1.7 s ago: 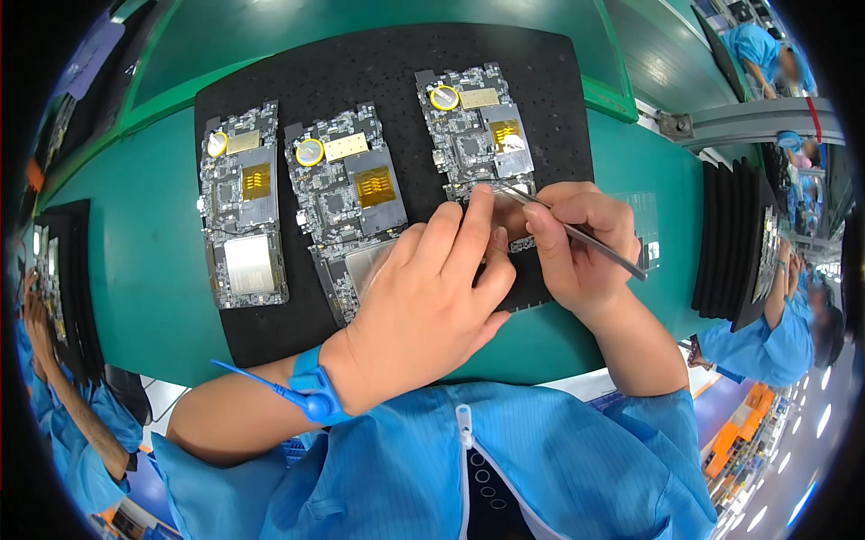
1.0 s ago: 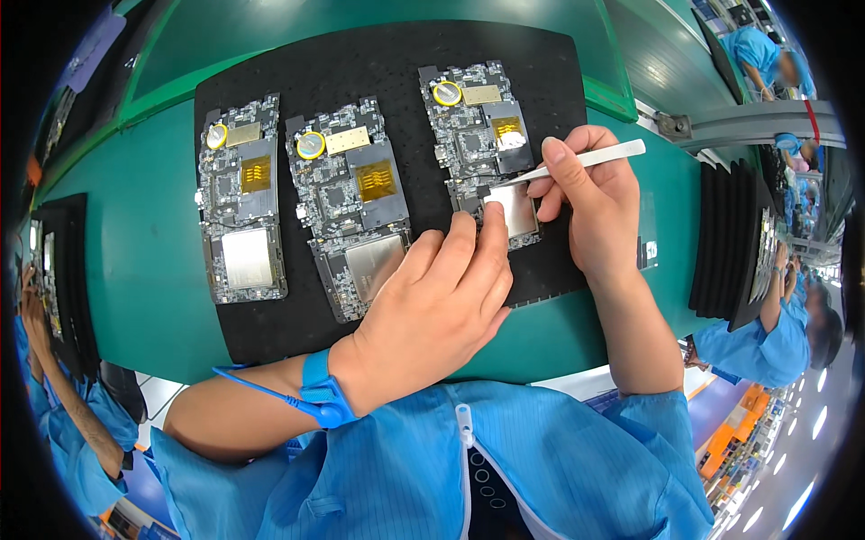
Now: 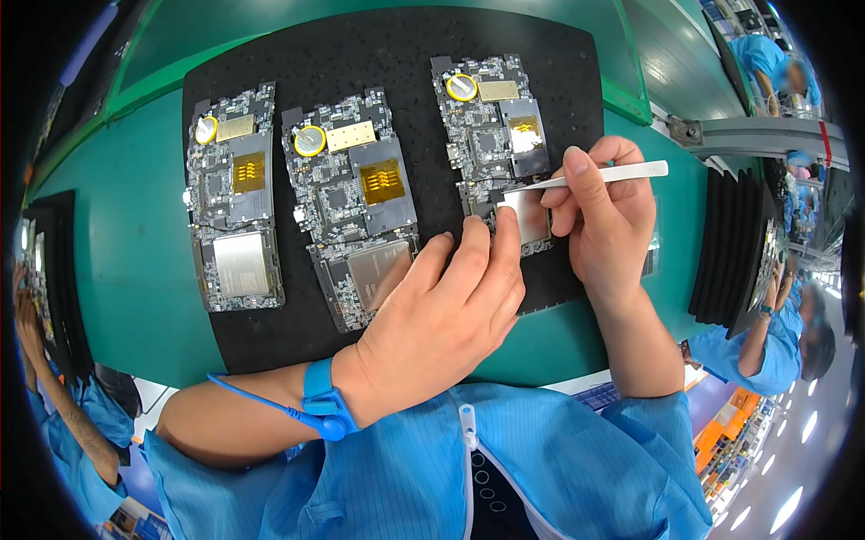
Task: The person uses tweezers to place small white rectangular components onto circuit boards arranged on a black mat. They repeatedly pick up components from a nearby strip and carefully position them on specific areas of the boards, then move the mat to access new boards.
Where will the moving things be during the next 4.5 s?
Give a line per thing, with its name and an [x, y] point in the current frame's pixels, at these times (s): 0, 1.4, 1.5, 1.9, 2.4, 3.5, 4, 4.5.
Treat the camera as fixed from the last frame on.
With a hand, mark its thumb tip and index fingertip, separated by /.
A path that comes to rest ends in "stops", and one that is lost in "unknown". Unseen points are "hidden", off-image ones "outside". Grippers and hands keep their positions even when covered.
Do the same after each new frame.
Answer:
metal tweezers: [591, 177] [596, 217] [589, 219] [678, 207] [667, 215] [463, 212] [459, 212] [461, 220]
left hand: [491, 316]/[504, 250] [485, 315]/[497, 236] [487, 316]/[499, 238] [511, 335]/[535, 255] [593, 319]/[613, 261] [400, 338]/[386, 293] [398, 340]/[384, 296] [382, 339]/[372, 305]
right hand: [578, 155]/[586, 154] [548, 207]/[583, 183] [536, 207]/[569, 187] [671, 182]/[677, 180] [662, 198]/[664, 203] [436, 187]/[465, 179] [429, 188]/[460, 184] [426, 204]/[460, 198]

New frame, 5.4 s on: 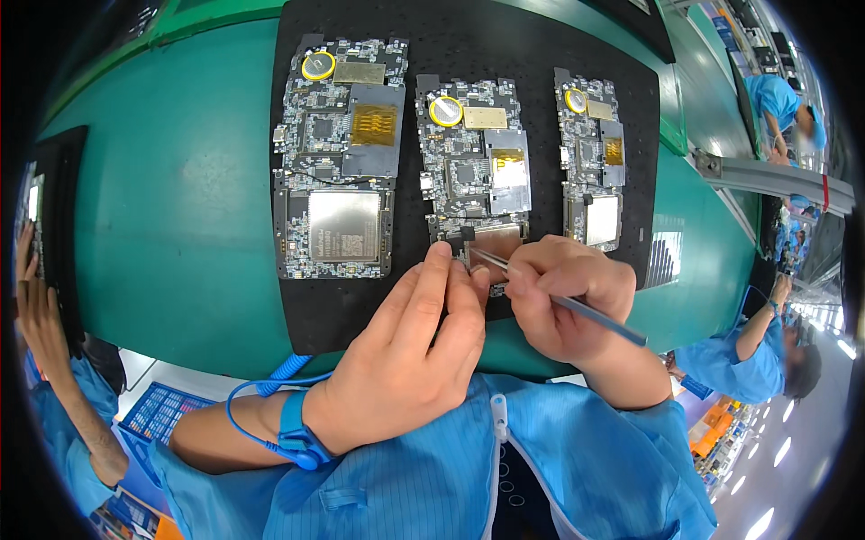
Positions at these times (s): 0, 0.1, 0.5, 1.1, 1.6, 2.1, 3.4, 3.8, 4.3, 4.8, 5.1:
metal tweezers: [557, 296] [579, 287] [696, 239] [694, 245] [540, 198] [499, 177] [484, 228] [473, 232] [708, 244] [686, 234] [721, 300]
black foam mat with three circuit boards: [480, 173] [480, 173] [480, 173] [480, 173] [480, 173] [480, 173] [480, 173] [480, 173] [480, 173] [558, 187] [673, 278]
small black adhesive pad: hidden hidden hidden [653, 231] [411, 215] [373, 200] [358, 199] [358, 199] [358, 199] hidden hidden
left hand: [462, 309]/[461, 280] [462, 312]/[464, 281] [577, 351]/[614, 299] [617, 332]/[641, 280] [421, 339]/[400, 271] [434, 330]/[407, 262] [402, 320]/[385, 253] [402, 314]/[385, 250] [292, 246]/[273, 163] [410, 189]/[410, 189] [689, 278]/[673, 277]
right hand: [497, 280]/[528, 279] [537, 279]/[575, 266] [700, 221]/[698, 223] [704, 234]/[703, 235] [546, 165]/[551, 165] [479, 147]/[503, 152] [435, 214]/[482, 198] [415, 217]/[458, 195] [709, 216]/[698, 200] [682, 223]/[676, 225] [717, 287]/[717, 290]

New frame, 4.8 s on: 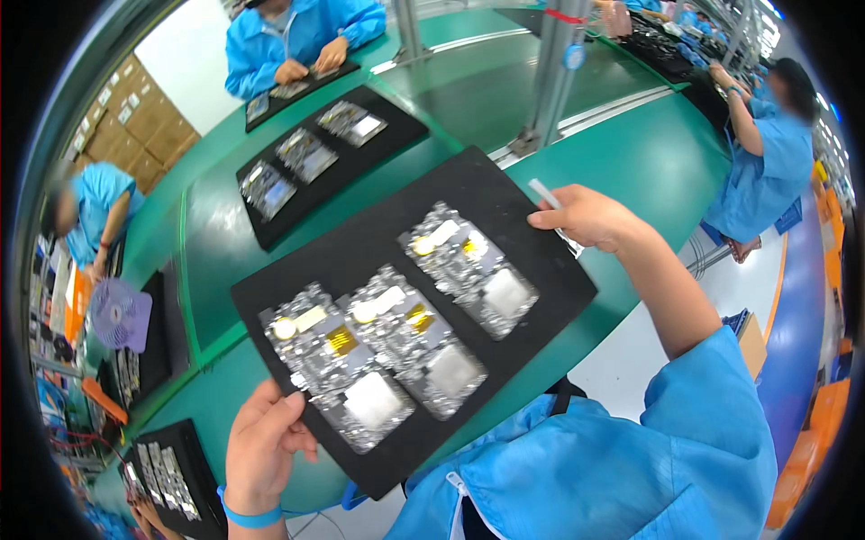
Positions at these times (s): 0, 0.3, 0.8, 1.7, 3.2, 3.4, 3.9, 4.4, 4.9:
metal tweezers: [557, 212] [687, 175] [693, 121] [596, 207] [492, 241] [492, 239] [499, 247] [501, 265] [566, 202]
black foam mat with three circuit boards: [412, 313] [621, 227] [650, 184] [649, 171] stops
black foam mat with three circuit boards: [322, 158] [322, 158] [326, 148] [398, 325] stops
left hand: [302, 389]/[315, 385] [581, 239]/[575, 251] [323, 198]/[320, 200] [589, 310]/[583, 268] [518, 357]/[485, 315] [520, 354]/[486, 314] [521, 352]/[485, 313] [522, 351]/[484, 313] [535, 348]/[497, 308]
right hand: [539, 215]/[548, 214] [672, 174]/[678, 173] [687, 123]/[683, 127] [579, 204]/[588, 210] [469, 237]/[492, 232] [470, 236]/[491, 232] [475, 253]/[496, 236] [472, 275]/[495, 257] [556, 193]/[569, 196]

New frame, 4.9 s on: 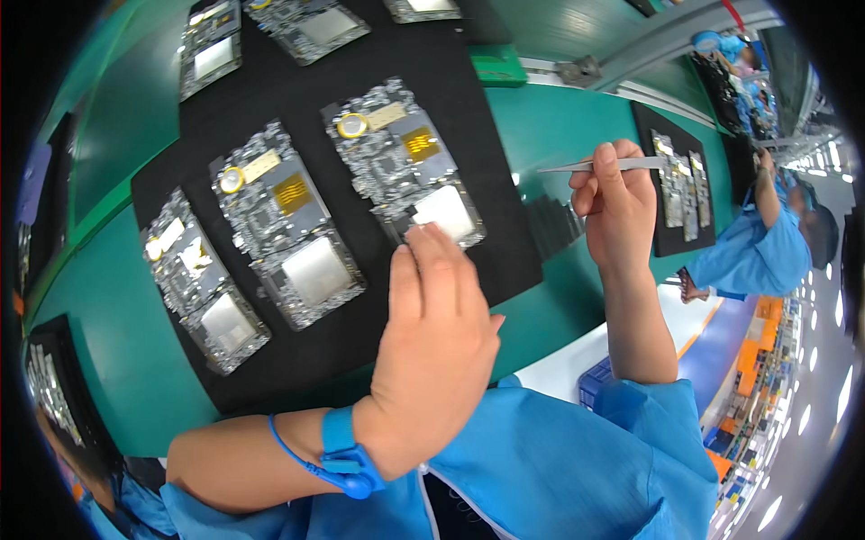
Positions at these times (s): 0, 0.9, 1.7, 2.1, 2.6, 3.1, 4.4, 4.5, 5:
metal tweezers: [605, 165] [569, 181] [373, 214] [376, 212] [374, 243] [370, 265] [593, 181] [508, 189] [263, 285]
small black adhesive pad: hidden [488, 210] [297, 263] [300, 262] [298, 263] [298, 263] [298, 263] [298, 263] hidden
small black adhesive pad: hidden hidden hidden hidden hidden hidden [515, 192] [406, 227] [212, 323]
left hand: [489, 326]/[461, 257] [499, 345]/[481, 277] [399, 355]/[346, 298] [397, 356]/[348, 299] [392, 364]/[348, 298] [389, 359]/[342, 297] [505, 358]/[512, 292] [408, 377]/[378, 314] [323, 374]/[266, 341]
right hand: [602, 148]/[609, 159] [566, 157]/[582, 174] [342, 202]/[388, 203] [344, 207]/[385, 196] [338, 239]/[381, 228] [329, 259]/[362, 258] [591, 158]/[600, 178] [497, 162]/[514, 180] [235, 279]/[268, 266]

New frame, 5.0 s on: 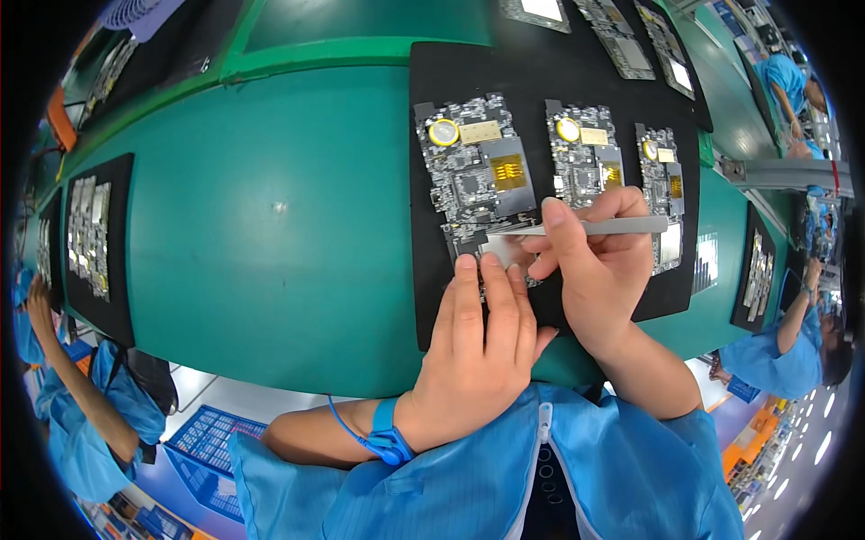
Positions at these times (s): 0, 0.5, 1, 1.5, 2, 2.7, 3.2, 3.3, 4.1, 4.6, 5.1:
metal tweezers: [581, 228] [582, 230] [583, 233] [583, 234] [583, 234] [584, 246] [570, 258] [570, 265] [695, 208] [779, 315] [784, 310]
black foam mat with three circuit boards: [561, 202] [561, 202] [561, 202] [561, 202] [561, 202] [561, 202] [561, 202] [561, 202] [578, 192] [736, 299] [740, 279]
left hand: [538, 327]/[508, 278] [542, 325]/[511, 279] [522, 316]/[511, 278] [528, 324]/[514, 280] [527, 324]/[514, 282] [519, 317]/[504, 277] [520, 325]/[506, 276] [519, 325]/[507, 275] [386, 202]/[380, 217] [744, 312]/[731, 317] [685, 161]/[685, 152]
right hand: [554, 209]/[585, 215] [555, 209]/[591, 217] [557, 207]/[592, 217] [561, 209]/[597, 218] [555, 211]/[590, 217] [550, 231]/[591, 232] [524, 239]/[565, 248] [525, 240]/[564, 253] [684, 210]/[676, 203] [768, 316]/[770, 311] [783, 300]/[777, 301]

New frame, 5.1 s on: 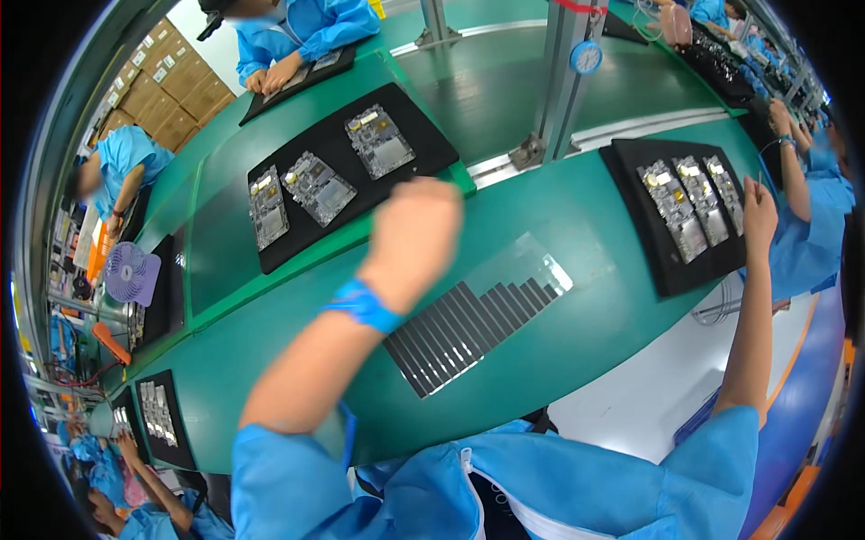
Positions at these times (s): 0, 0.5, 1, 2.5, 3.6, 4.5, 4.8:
metal tweezers: [760, 186] [600, 231] [577, 237] [485, 277] [480, 291] [607, 239] [595, 246]
black foam mat with three circuit boards: [345, 173] [360, 240] [374, 321] stops
left hand: [441, 212]/[440, 203] [347, 316]/[347, 305] [539, 369]/[534, 325] [475, 386]/[450, 335] [466, 371]/[449, 336] [572, 359]/[565, 312] [577, 358]/[566, 309]
right hand: [748, 179]/[747, 186] [586, 219]/[586, 236] [553, 235]/[568, 236] [463, 266]/[489, 264] [455, 288]/[478, 281] [586, 234]/[603, 235] [577, 242]/[595, 240]

